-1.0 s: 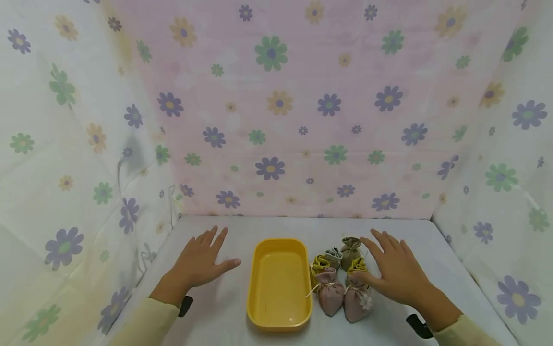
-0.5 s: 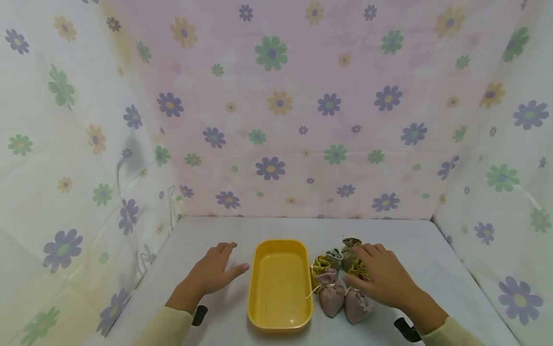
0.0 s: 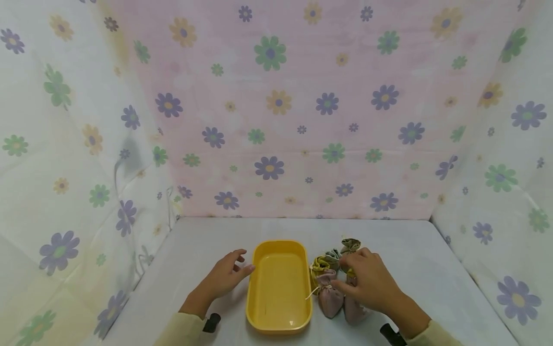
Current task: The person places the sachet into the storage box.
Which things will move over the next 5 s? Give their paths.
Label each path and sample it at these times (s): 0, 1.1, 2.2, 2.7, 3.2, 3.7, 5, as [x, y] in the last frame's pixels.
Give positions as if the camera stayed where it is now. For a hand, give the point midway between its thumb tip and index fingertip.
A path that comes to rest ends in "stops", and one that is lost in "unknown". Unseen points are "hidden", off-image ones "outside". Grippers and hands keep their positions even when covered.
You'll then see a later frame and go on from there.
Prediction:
pink drawstring sachet: [330, 298] [330, 299] [325, 293] [317, 285] [305, 279] [293, 271] [267, 262]
right hand: [327, 273] [322, 279] [322, 272] [313, 265] [300, 259] [288, 254] [261, 244]

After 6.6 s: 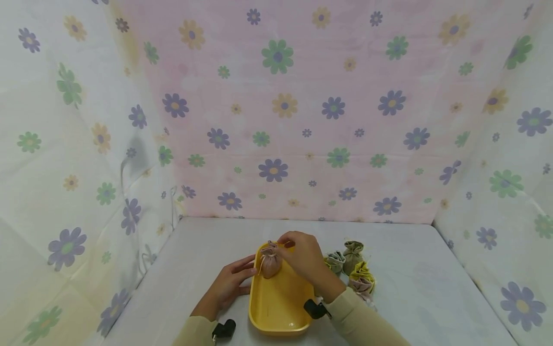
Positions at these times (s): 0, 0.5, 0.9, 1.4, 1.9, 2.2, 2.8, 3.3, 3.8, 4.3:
pink drawstring sachet: [362, 291] [362, 291] [362, 291] [362, 291] [362, 291] [362, 291] [360, 308] [359, 308] [362, 308] [356, 302]
right hand: [270, 247] [282, 250] [298, 257] [315, 266] [333, 270] [345, 273] [356, 279] [351, 287] [351, 286] [347, 282]

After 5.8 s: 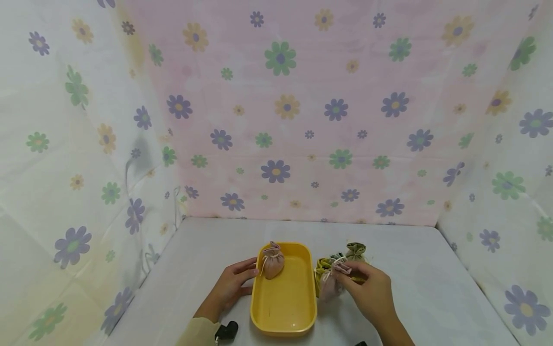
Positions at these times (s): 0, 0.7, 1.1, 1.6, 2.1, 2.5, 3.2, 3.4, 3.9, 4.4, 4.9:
pink drawstring sachet: [332, 284] [320, 280] [312, 277] [304, 272] [300, 269] [297, 266] stops
right hand: [331, 269] [316, 263] [308, 260] [301, 256] [295, 254] [290, 250] [290, 247] [289, 247] [288, 247] [288, 249] [293, 247]

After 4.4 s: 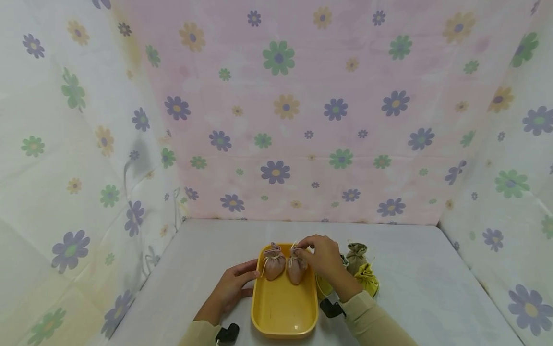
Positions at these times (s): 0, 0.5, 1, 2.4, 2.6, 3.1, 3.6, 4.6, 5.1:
yellow drawstring sachet: [323, 285] [323, 285] [323, 285] [323, 285] [323, 285] [322, 280] [323, 279] [326, 278] [325, 273]
right hand: [289, 250] [293, 248] [304, 245] [316, 261] [317, 263] [316, 270] [319, 267] [321, 263] [321, 256]

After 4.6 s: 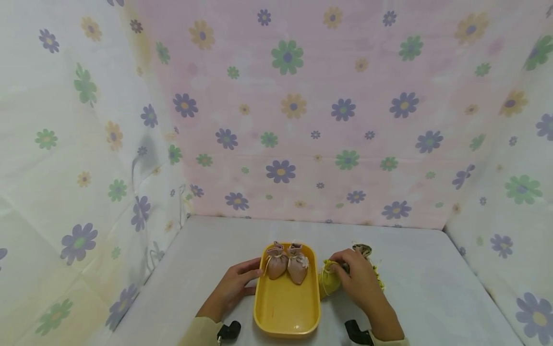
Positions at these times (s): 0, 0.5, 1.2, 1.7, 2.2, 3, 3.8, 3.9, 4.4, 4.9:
yellow drawstring sachet: [330, 279] [329, 274] [311, 270] [298, 272] [287, 278] [279, 282] stops
right hand: [325, 263] [325, 256] [309, 253] [293, 258] [278, 264] [270, 266] [270, 269] [271, 269] [281, 264] [305, 256]

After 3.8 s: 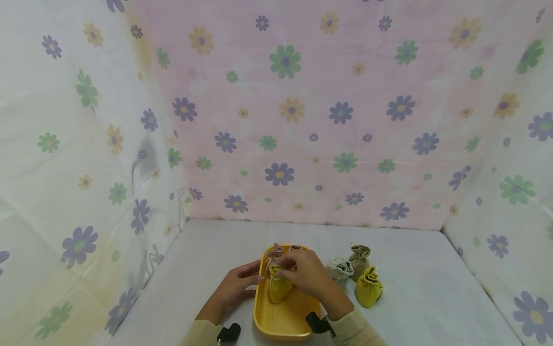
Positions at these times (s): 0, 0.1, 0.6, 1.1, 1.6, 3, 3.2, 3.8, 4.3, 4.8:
right hand: [270, 270] [271, 271] [280, 265] [304, 257] [322, 259] [351, 271] [354, 273] [362, 274] stops

